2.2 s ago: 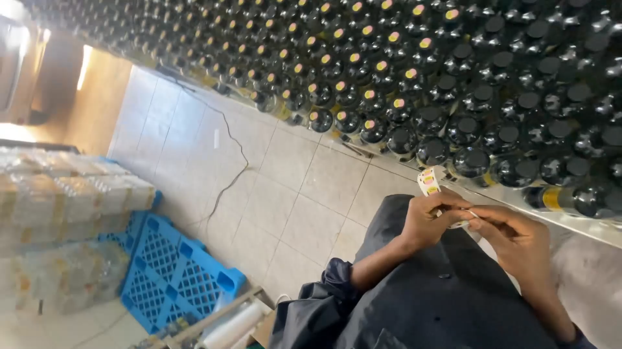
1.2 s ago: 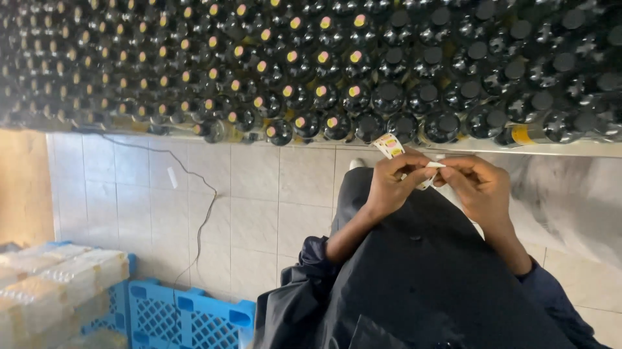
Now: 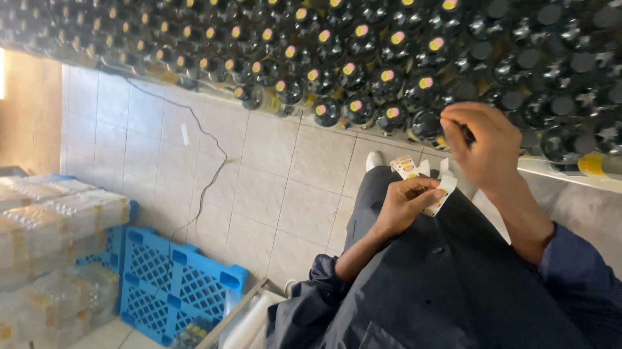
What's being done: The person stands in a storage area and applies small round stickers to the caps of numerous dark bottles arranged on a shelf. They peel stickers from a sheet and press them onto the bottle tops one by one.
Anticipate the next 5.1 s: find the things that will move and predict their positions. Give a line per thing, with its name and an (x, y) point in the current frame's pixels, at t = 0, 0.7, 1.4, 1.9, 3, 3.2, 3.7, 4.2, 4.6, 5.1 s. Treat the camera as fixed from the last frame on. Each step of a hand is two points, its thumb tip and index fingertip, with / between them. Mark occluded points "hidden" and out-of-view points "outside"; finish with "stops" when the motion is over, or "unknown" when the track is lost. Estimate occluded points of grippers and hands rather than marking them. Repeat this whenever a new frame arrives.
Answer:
white sticker strip: (424, 181) (405, 177) (404, 153) (404, 152) (392, 152) (398, 150) (416, 151) (411, 149) (404, 144) (403, 140)
left hand: (440, 192)/(441, 188) (419, 191)/(423, 186) (430, 162)/(420, 130) (430, 160)/(422, 129) (420, 176)/(426, 166) (429, 171)/(434, 164) (453, 164)/(447, 165) (440, 165)/(433, 167) (428, 160)/(420, 165) (428, 155)/(416, 166)
right hand: (447, 117)/(445, 116) (436, 116)/(434, 115) (441, 118)/(438, 115) (437, 131)/(435, 124) (429, 178)/(431, 169) (435, 178)/(437, 165) (479, 119)/(477, 122) (466, 92)/(468, 98) (464, 95)/(466, 96) (468, 81)/(469, 91)

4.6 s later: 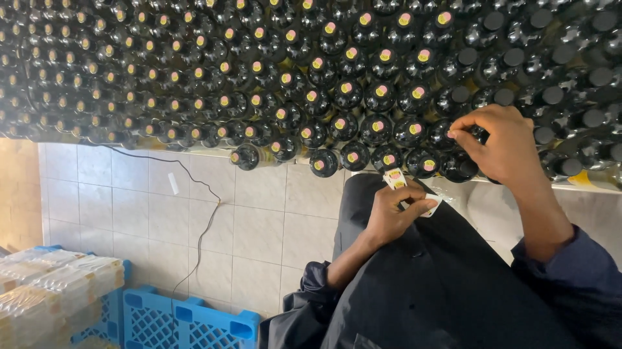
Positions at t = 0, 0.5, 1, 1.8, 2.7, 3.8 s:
white sticker strip: (407, 188) (406, 186) (413, 172) (407, 172) (412, 176) (413, 171)
left hand: (434, 203)/(426, 206) (434, 199)/(423, 208) (441, 187)/(435, 181) (444, 182)/(442, 177) (448, 192)/(440, 196) (449, 186)/(440, 196)
right hand: (453, 133)/(454, 132) (454, 119)/(455, 126) (448, 186)/(445, 169) (455, 182)/(453, 162) (465, 95)/(467, 99) (465, 78)/(466, 88)

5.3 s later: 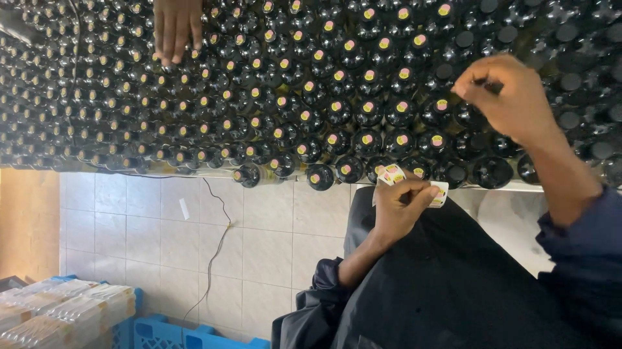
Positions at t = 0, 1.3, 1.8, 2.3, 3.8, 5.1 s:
white sticker strip: (405, 181) (402, 175) (403, 172) (397, 173) (405, 163) (415, 182)
round pink and yellow sticker: (454, 90) (437, 71) (445, 71) stops
left hand: (437, 188)/(433, 193) (431, 181)/(428, 188) (424, 174)/(421, 184) (428, 179)/(429, 172) (430, 166)/(425, 175) (448, 189)/(450, 181)
right hand: (458, 87)/(457, 86) (436, 70)/(443, 61) (438, 165)/(429, 147) (440, 178)/(432, 168) (464, 34)/(469, 28) (461, 186)/(453, 179)

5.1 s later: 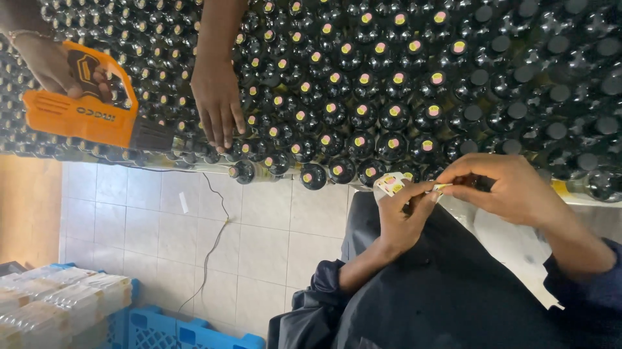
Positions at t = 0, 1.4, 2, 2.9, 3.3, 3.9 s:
white sticker strip: (403, 185) (470, 261) (471, 232) (475, 186) (472, 182) (451, 173)
left hand: (434, 193)/(436, 185) (496, 292)/(496, 293) (493, 241)/(493, 246) (510, 218)/(514, 204) (518, 210)/(516, 204) (488, 185)/(485, 185)

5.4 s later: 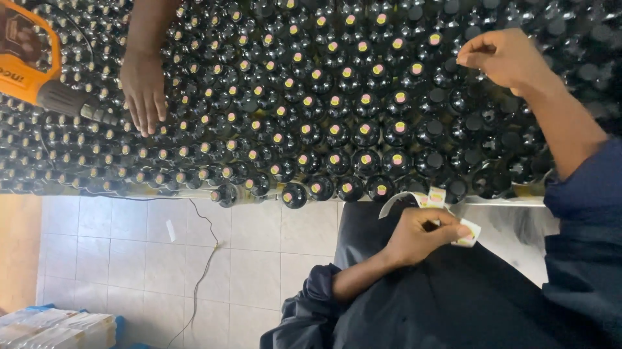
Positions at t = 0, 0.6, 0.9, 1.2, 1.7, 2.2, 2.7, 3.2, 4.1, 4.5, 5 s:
white sticker strip: (437, 204) (442, 207) (441, 205) (441, 205) (426, 192) (424, 195) (425, 201) (442, 224) (426, 216) (423, 209) (400, 207)
left hand: (465, 230)/(463, 230) (471, 243)/(471, 242) (470, 241)/(471, 240) (470, 242)/(473, 240) (453, 204)/(448, 213) (461, 219)/(461, 202) (457, 224)/(452, 231) (469, 254)/(467, 259) (445, 223)/(441, 233) (437, 216)/(434, 212) (433, 224)/(432, 223)
right hand: (461, 60)/(461, 56) (452, 63)/(455, 64) (451, 67)/(454, 53) (447, 64)/(456, 61) (462, 195)/(454, 180) (471, 207)/(463, 202) (460, 189)/(457, 190) (433, 159)/(435, 161) (444, 152)/(445, 160) (445, 214)/(441, 205) (443, 223)/(438, 216)

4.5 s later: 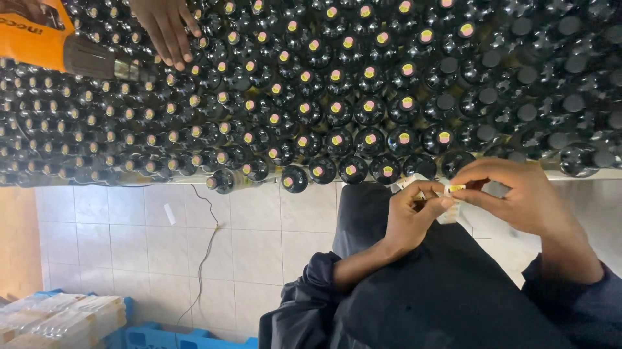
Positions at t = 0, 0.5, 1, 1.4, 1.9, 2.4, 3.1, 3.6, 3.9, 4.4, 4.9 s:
white sticker strip: (432, 191) (407, 190) (411, 204) (412, 203) (413, 203) (408, 193) (395, 186) (397, 185) (404, 189) (399, 184) (399, 182)
left hand: (449, 199)/(444, 193) (443, 206)/(442, 204) (443, 226)/(438, 230) (444, 227)/(440, 230) (445, 226)/(442, 227) (438, 208)/(433, 214) (430, 197)/(427, 186) (437, 198)/(431, 203) (441, 204)/(434, 213) (434, 199)/(427, 210) (436, 198)/(426, 211)
right hand: (457, 196)/(452, 186) (453, 205)/(448, 197) (428, 174)/(426, 173) (426, 172)/(424, 171) (422, 173)/(422, 161) (439, 206)/(431, 189) (439, 196)/(430, 184) (444, 192)/(439, 186) (455, 121)/(452, 119) (445, 101)/(446, 98) (447, 104)/(448, 100)

